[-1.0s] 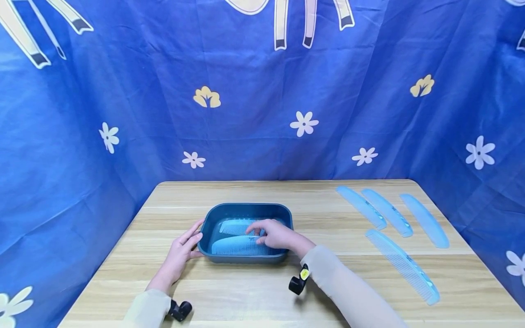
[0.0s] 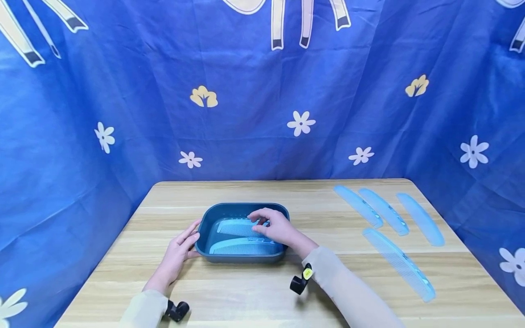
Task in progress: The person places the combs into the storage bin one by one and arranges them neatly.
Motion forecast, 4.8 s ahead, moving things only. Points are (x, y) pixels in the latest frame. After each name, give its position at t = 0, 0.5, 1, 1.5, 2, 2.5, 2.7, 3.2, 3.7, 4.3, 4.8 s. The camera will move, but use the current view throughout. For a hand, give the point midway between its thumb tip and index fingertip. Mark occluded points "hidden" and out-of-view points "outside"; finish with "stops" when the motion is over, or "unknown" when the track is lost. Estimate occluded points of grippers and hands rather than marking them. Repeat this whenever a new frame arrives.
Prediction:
right hand: (236, 224) (247, 216) (263, 213) (277, 217) (288, 223) (305, 225) (313, 225) (329, 225) (342, 229) (362, 234) (380, 239)

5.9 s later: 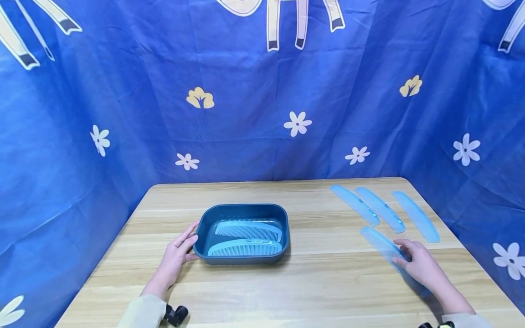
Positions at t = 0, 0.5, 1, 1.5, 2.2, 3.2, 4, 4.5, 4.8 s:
translucent light blue comb: (398, 260) (397, 260) (396, 261) (394, 262) (389, 255) (375, 245) (353, 238) (339, 232) (330, 228)
right hand: (382, 252) (381, 252) (379, 252) (378, 251) (375, 243) (361, 232) (340, 227) (324, 221) unknown

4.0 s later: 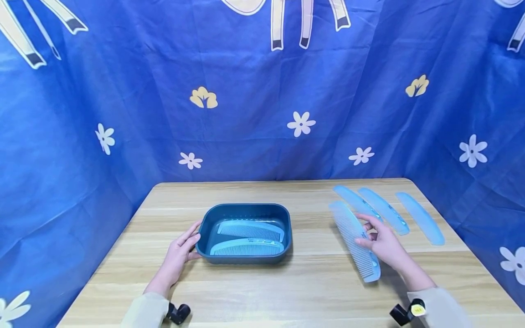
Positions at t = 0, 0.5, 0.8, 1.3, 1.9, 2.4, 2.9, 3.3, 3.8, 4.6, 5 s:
translucent light blue comb: (356, 240) (342, 234) (332, 229) (317, 222) (300, 216) (284, 210) (270, 204) (262, 206) (255, 214) (251, 225) (251, 227)
right hand: (343, 228) (327, 222) unknown

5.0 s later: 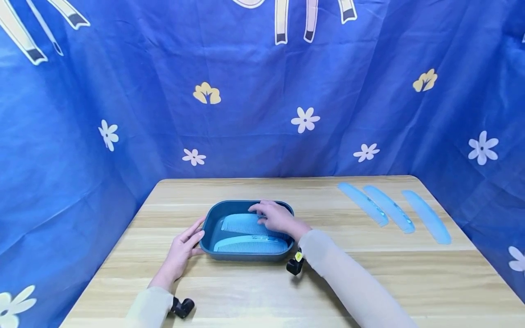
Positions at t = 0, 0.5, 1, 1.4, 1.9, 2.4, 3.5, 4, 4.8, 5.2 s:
right hand: (239, 216) (242, 210) (249, 205) (256, 204) (268, 200) (284, 201) (312, 205) (328, 202) (348, 195) (351, 197)

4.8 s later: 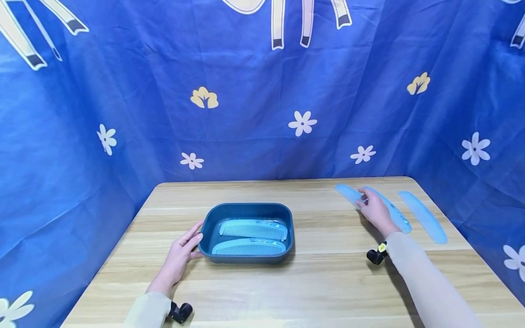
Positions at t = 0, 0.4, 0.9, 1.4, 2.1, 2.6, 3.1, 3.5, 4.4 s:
translucent light blue comb: (358, 200) (358, 201) (359, 201) (356, 203) (352, 210) (347, 214) (340, 217) (334, 213) (318, 208)
right hand: (345, 196) (348, 198) (349, 202) (347, 204) (342, 205) (336, 207) (330, 209) (324, 207) (310, 204)

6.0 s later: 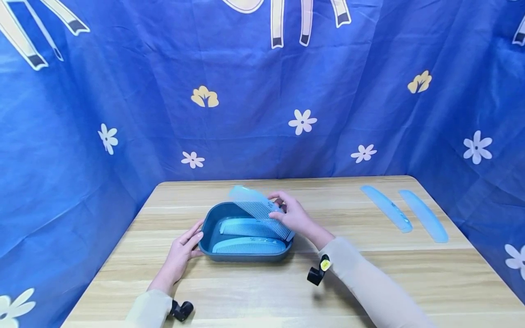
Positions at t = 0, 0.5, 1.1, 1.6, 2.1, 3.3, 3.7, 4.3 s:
translucent light blue comb: (262, 210) (252, 226) (249, 232) (248, 241) stops
right hand: (254, 207) (243, 222) (241, 229) (238, 236) (240, 234) (248, 218) (257, 213) (275, 203)

